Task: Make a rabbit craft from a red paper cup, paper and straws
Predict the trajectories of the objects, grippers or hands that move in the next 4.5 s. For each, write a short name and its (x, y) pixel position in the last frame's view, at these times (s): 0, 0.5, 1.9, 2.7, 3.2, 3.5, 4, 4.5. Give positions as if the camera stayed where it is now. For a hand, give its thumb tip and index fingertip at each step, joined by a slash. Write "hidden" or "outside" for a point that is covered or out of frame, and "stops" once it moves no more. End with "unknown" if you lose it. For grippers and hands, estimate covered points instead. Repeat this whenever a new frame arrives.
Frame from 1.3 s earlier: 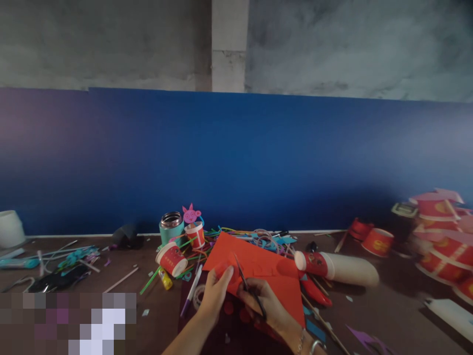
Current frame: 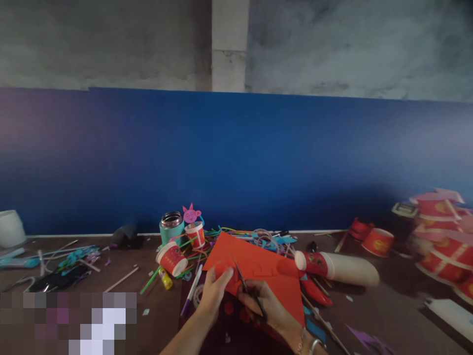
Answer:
right hand: (235, 293)/(240, 301) (236, 296)/(239, 303) (238, 287)/(241, 295) (240, 287)/(243, 270) (240, 288)/(240, 271) (240, 287)/(239, 271) stops

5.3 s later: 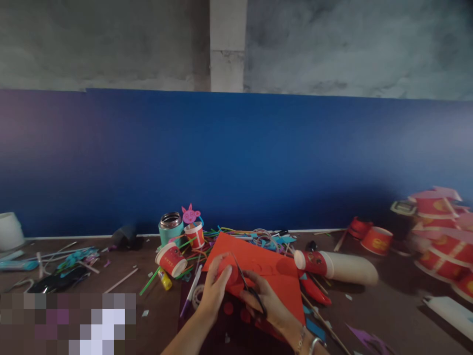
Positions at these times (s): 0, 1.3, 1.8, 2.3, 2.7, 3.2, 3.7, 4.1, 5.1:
right hand: (238, 291)/(236, 275) (237, 292)/(235, 278) (238, 295)/(235, 280) stops

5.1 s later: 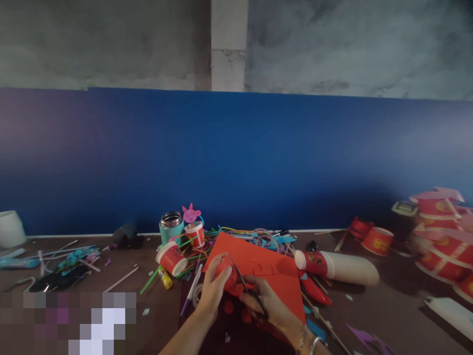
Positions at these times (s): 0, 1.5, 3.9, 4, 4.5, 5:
black-handled scissors: (246, 288) (246, 288) (254, 277) (254, 276) (251, 282) (250, 281)
round red paper cutout: (228, 275) (228, 279) hidden (236, 284) (233, 282) (232, 281)
right hand: (237, 294)/(234, 283) (238, 297)/(234, 286) (243, 281)/(248, 285) (243, 281)/(246, 284) (242, 287)/(243, 289) (243, 287)/(243, 290)

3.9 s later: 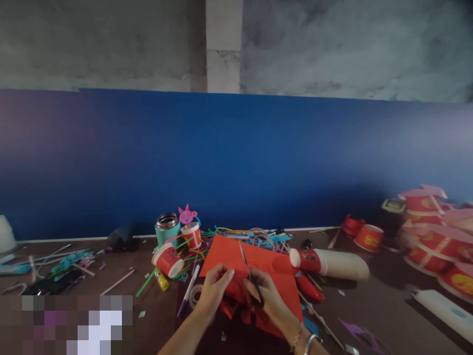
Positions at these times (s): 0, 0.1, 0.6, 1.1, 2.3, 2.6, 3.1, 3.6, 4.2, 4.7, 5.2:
black-handled scissors: (250, 276) (249, 275) (247, 281) (246, 280) (264, 263) (266, 252) (237, 301) (226, 300) (275, 266) (280, 263) (285, 262)
round red paper cutout: hidden (232, 283) (229, 281) (228, 280) (223, 280) (225, 320) (229, 327) (223, 325) (227, 322) (221, 323) (221, 323)
ring-shaped red paper offcut: hidden (229, 309) (226, 311) (225, 311) (249, 260) (247, 251) stops
right hand: (238, 280)/(244, 284) (239, 280)/(242, 283) (238, 286)/(239, 288) (238, 286)/(240, 289) (254, 261)/(254, 257) (264, 260)/(262, 252) (255, 323)/(239, 304) (237, 315)/(226, 301) (265, 264)/(268, 259) (270, 262)/(273, 259) (274, 260)/(278, 258)

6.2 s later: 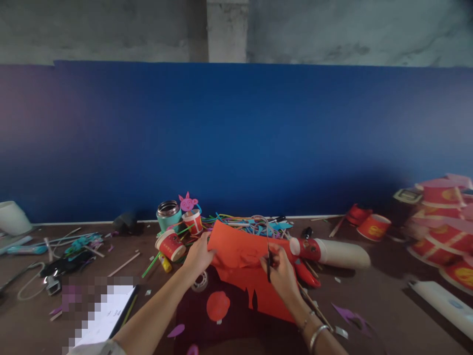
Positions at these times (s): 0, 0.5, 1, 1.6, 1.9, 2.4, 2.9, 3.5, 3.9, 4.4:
black-handled scissors: (269, 258) (267, 259) (266, 260) (275, 255) (280, 253) (304, 252) (293, 251) (286, 246) (285, 241) (260, 247)
large red paper sheet: (252, 269) (250, 268) (250, 268) (250, 268) (252, 269) (242, 241) (239, 232) (239, 238) stops
small red paper ear piece: hidden hidden hidden hidden hidden hidden (241, 275) (242, 282) (240, 303) (237, 301)
left hand: (213, 248)/(211, 234) (193, 285)/(198, 282) (175, 326)/(190, 328) (253, 311)/(259, 294) (263, 321)/(258, 295) (254, 271)/(258, 272) (250, 243)/(251, 246) (250, 308)/(241, 278) (246, 333)/(240, 295) (185, 241)/(171, 232)
right hand: (262, 258)/(266, 248) (257, 259)/(260, 259) (257, 259)/(260, 258) (265, 252)/(267, 249) (270, 249)/(272, 247) (292, 245)/(295, 241) (282, 248)/(285, 241) (278, 247)/(285, 245) (277, 241)/(283, 236) (258, 252)/(264, 251)

